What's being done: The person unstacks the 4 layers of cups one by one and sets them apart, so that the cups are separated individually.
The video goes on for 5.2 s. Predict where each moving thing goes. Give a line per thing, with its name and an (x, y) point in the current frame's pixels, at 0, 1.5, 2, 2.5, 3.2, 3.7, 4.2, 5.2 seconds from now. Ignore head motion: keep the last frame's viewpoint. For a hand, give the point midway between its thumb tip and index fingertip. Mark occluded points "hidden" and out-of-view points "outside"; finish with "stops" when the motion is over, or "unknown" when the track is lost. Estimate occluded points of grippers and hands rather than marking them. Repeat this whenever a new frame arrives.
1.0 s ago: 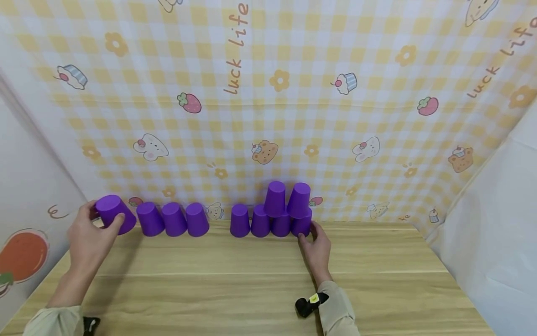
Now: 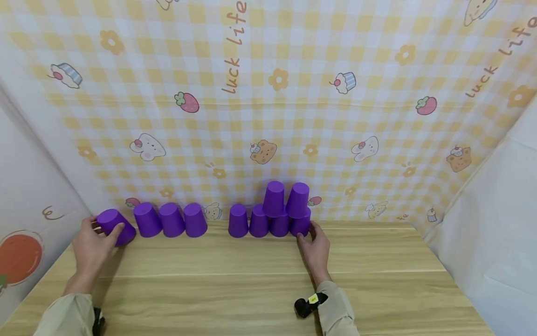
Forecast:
purple plastic cup: (117, 227) (124, 219) stops
left hand: (101, 223) (111, 220) (101, 205) (147, 181) (216, 179) (250, 184) (268, 187) (272, 185)

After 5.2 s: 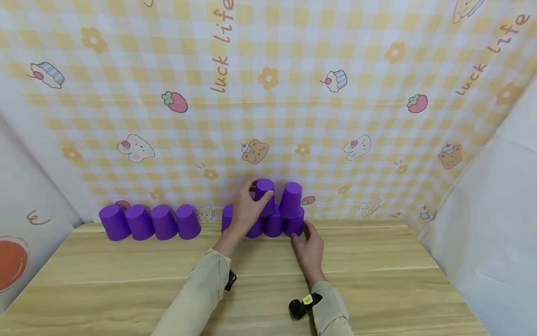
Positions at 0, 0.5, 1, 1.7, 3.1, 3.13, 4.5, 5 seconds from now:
purple plastic cup: (265, 197) (262, 191) (251, 191) (224, 191) (166, 205) (163, 206) (104, 242) (103, 244)
left hand: (264, 186) (261, 180) (249, 180) (220, 180) (156, 195) (153, 196) (89, 231) (87, 235)

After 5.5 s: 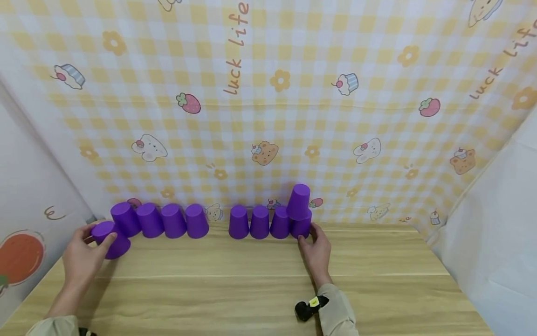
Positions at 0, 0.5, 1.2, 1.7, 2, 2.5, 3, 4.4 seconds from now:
purple plastic cup: (299, 202) (299, 202) (299, 202) (299, 202) (299, 202) (299, 199) (296, 199) (267, 196)
left hand: (94, 231) (99, 219) (206, 202) (268, 194) (285, 194) (298, 191) (297, 191) (264, 186)

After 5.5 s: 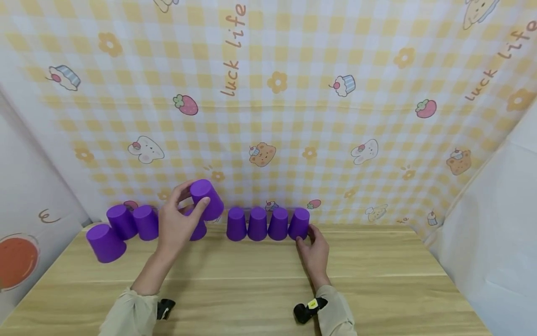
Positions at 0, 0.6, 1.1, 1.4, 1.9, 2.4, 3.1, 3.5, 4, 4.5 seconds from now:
purple plastic cup: (207, 199) (174, 209) (149, 221) (141, 229) (137, 238) (136, 242) stops
left hand: (197, 191) (164, 202) (137, 213) (128, 222) (124, 231) (122, 236) (124, 231) (166, 225) (224, 219) (233, 213)

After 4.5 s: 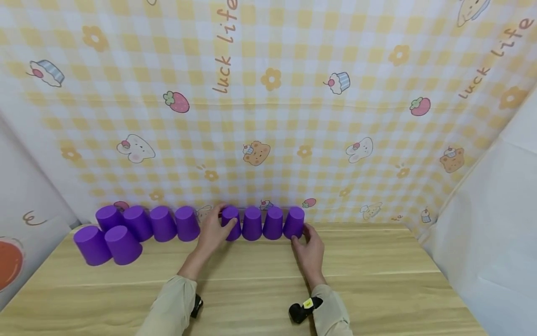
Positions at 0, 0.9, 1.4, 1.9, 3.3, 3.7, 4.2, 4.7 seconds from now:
purple plastic cup: (231, 223) (226, 224) (221, 226) (216, 228) (177, 239) (165, 244) (157, 246) (151, 244)
left hand: (227, 213) (223, 215) (218, 218) (211, 219) (170, 229) (158, 235) (149, 237) (142, 235)

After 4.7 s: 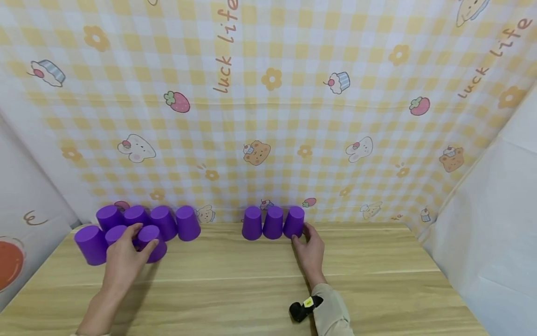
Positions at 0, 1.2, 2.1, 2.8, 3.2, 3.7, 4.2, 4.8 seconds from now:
purple plastic cup: (252, 223) (252, 223) (252, 223) (252, 222) (249, 224) (233, 227) (203, 234) (186, 240)
left hand: (143, 235) (157, 228) (234, 223) (248, 215) (246, 217) (229, 221) (197, 227) (177, 234)

